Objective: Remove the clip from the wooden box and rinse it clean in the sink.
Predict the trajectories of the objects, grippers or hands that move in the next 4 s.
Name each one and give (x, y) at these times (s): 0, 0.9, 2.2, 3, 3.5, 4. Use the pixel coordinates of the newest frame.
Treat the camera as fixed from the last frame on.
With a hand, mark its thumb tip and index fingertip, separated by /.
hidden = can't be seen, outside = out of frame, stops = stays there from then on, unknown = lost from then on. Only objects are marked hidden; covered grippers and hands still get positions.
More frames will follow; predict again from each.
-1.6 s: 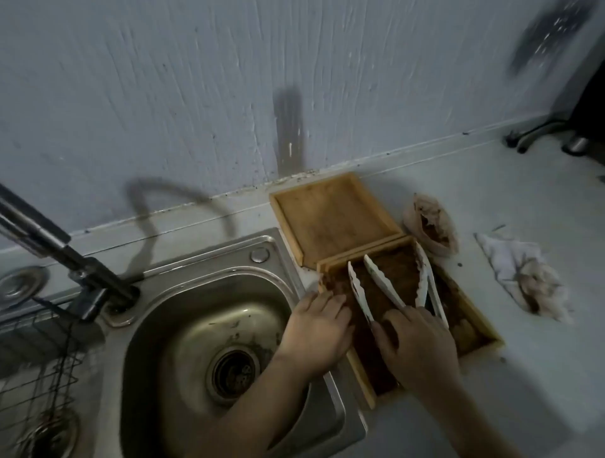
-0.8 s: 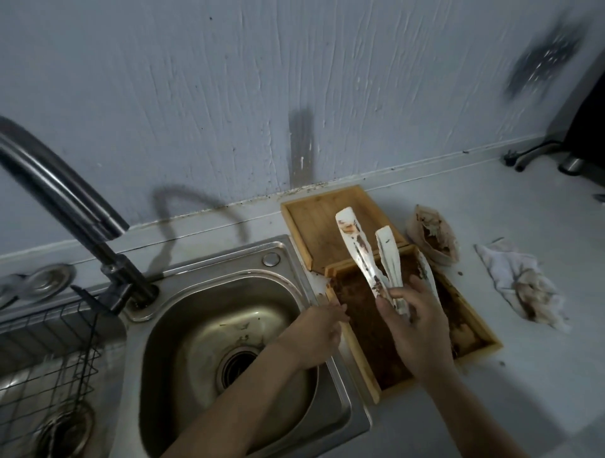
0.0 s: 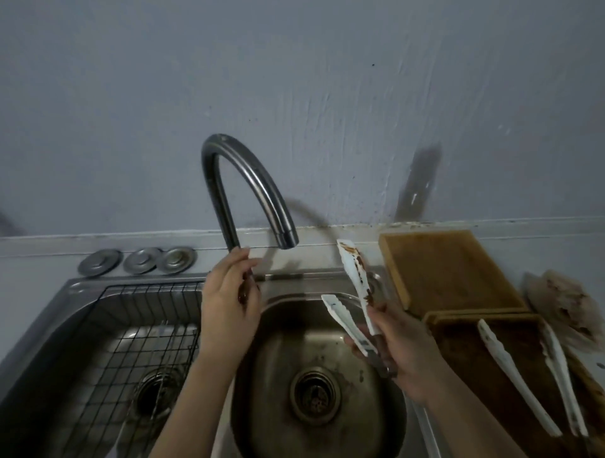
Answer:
white plastic tongs: (357, 307) (310, 323) (300, 321) (294, 321) (270, 324) (283, 323)
metal faucet lever: (243, 286) (218, 288) (214, 294) stops
left hand: (250, 278)/(255, 260) (220, 281)/(220, 274) (214, 293)/(214, 290) (223, 310)/(211, 299) (282, 330)/(298, 339) (300, 350)/(305, 342)
right hand: (364, 308)/(355, 310) (313, 317)/(309, 323) (303, 320)/(297, 328) (295, 318)/(289, 331) (285, 313)/(283, 344) (279, 327)/(282, 327)

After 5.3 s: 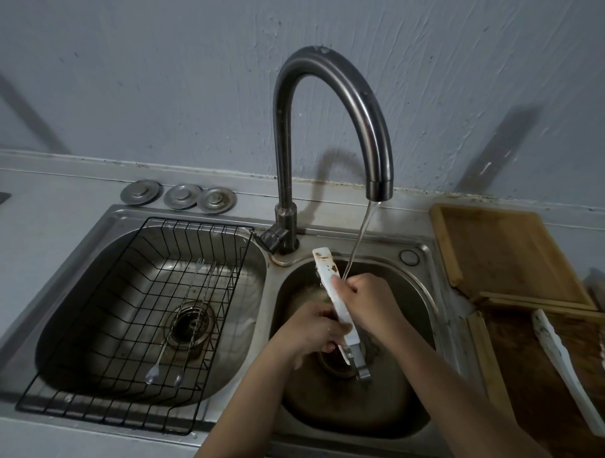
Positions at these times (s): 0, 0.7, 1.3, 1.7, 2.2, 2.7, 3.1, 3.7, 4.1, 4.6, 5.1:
white plastic tongs: (340, 307) (357, 282) (352, 315) (356, 317) (362, 310) (380, 300) (373, 290) (373, 300) (376, 302) (369, 288) (350, 270)
left hand: (350, 327)/(357, 323) (357, 265)/(369, 286) (328, 284)/(354, 312) (323, 278)/(367, 322) (350, 301)/(366, 320) (345, 301)/(330, 275) (311, 267)/(319, 261) (324, 284)/(334, 289) (333, 288)/(335, 282) (361, 297)/(350, 282) (319, 258)/(335, 255)
right hand: (331, 276)/(346, 304) (368, 289)/(362, 314) (374, 323)/(380, 345) (378, 329)/(382, 351) (385, 327)/(381, 343) (381, 332)/(389, 299) (373, 325)/(399, 281) (381, 341)/(399, 320) (385, 343)/(401, 321) (365, 326)/(393, 307) (340, 309)/(367, 293)

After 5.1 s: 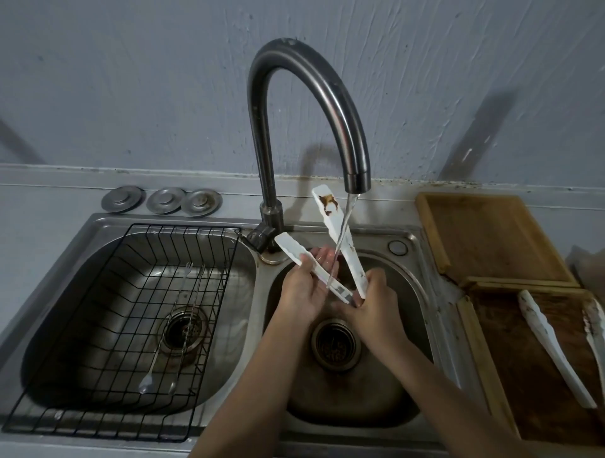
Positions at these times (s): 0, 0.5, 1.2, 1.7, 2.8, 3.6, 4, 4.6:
white plastic tongs: (338, 264) (346, 278) (335, 292) (335, 304) (344, 293) (349, 312) (346, 316) (356, 329)
left hand: (308, 254)/(323, 250) (323, 278)/(310, 270) (334, 281)/(347, 293) (339, 306)/(343, 301) (333, 286)/(340, 299) (320, 290)/(335, 305) (326, 288)/(337, 312) (318, 284)/(338, 304)
right hand: (330, 304)/(356, 286) (351, 306)/(365, 295) (340, 275)/(350, 298) (316, 279)/(330, 278) (350, 295)/(354, 316) (359, 303)/(368, 326) (357, 309)/(366, 332) (366, 307)/(371, 334)

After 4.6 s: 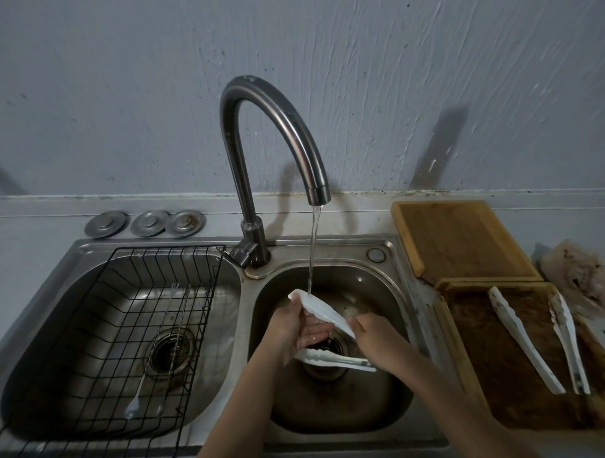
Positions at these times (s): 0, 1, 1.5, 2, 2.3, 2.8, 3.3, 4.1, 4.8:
white plastic tongs: (338, 335) (337, 279) (348, 286) (329, 286) (322, 284) (312, 314) (316, 329) (343, 292) (337, 291)
metal faucet lever: (233, 258) (233, 258) (233, 258) (233, 258) (233, 258) (233, 258) (233, 258) (229, 259) (233, 241)
left hand: (301, 294)/(321, 313) (283, 287)/(286, 276) (302, 298)/(297, 284) (281, 311)/(288, 306) (346, 308)/(315, 252) (320, 282)/(328, 296) (325, 275)/(344, 303) (232, 258)/(210, 261) (232, 248)/(223, 246)
right hand: (346, 313)/(352, 338) (350, 312)/(343, 300) (357, 308)/(352, 277) (364, 276)/(357, 275) (331, 264)/(335, 276) (311, 238)/(308, 251) (311, 245)/(306, 252) (316, 245)/(316, 252) (335, 279)/(343, 277)

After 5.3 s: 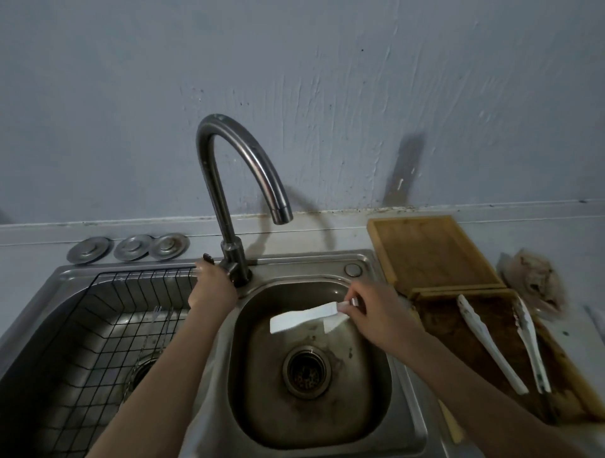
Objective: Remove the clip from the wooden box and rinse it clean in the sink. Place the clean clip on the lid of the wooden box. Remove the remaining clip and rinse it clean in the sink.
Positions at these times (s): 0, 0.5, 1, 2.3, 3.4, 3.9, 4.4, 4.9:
white plastic tongs: (321, 315) (441, 255) (447, 257) (424, 250) stops
white plastic tongs: (513, 348) (513, 348) (513, 348) (508, 344) (415, 295) (325, 306) (298, 310) (307, 316)
left hand: (223, 282)/(203, 266) (360, 279)/(363, 264) (396, 277)/(403, 258) (421, 357)/(441, 344) (327, 286)/(336, 272) (220, 269)/(195, 243) (211, 253)/(213, 259) (206, 266)/(208, 272)
right hand: (336, 304)/(346, 305) (466, 270)/(470, 267) (456, 280)/(459, 278) (508, 372)/(521, 369) (426, 304)/(413, 315) (337, 295)/(330, 326) (305, 309)/(310, 331) (314, 317)/(318, 334)

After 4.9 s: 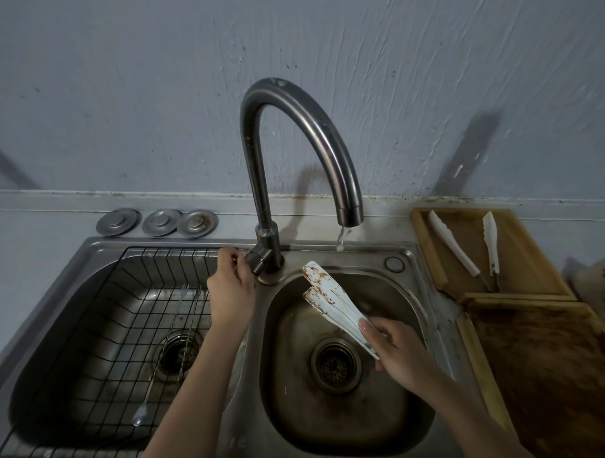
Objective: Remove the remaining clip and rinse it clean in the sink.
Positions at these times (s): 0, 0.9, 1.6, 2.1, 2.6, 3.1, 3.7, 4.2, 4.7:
white plastic tongs: (344, 314) (337, 330) (350, 337) (343, 342) (357, 337) (354, 335) (364, 343) (357, 355) (360, 355)
left hand: (239, 254)/(242, 260) (340, 318)/(344, 327) (334, 318)/(358, 339) (299, 291)/(310, 314) (312, 296)/(320, 305) (316, 289)/(317, 284) (327, 293)/(333, 284) (319, 282)/(315, 300) (313, 287)/(314, 300)
right hand: (358, 321)/(358, 337) (348, 334)/(352, 360) (365, 344)/(373, 374) (361, 356)/(381, 385) (380, 352)/(383, 376) (375, 348)/(392, 379) (385, 348)/(383, 370) (379, 337)/(375, 362) (383, 337)/(382, 364)

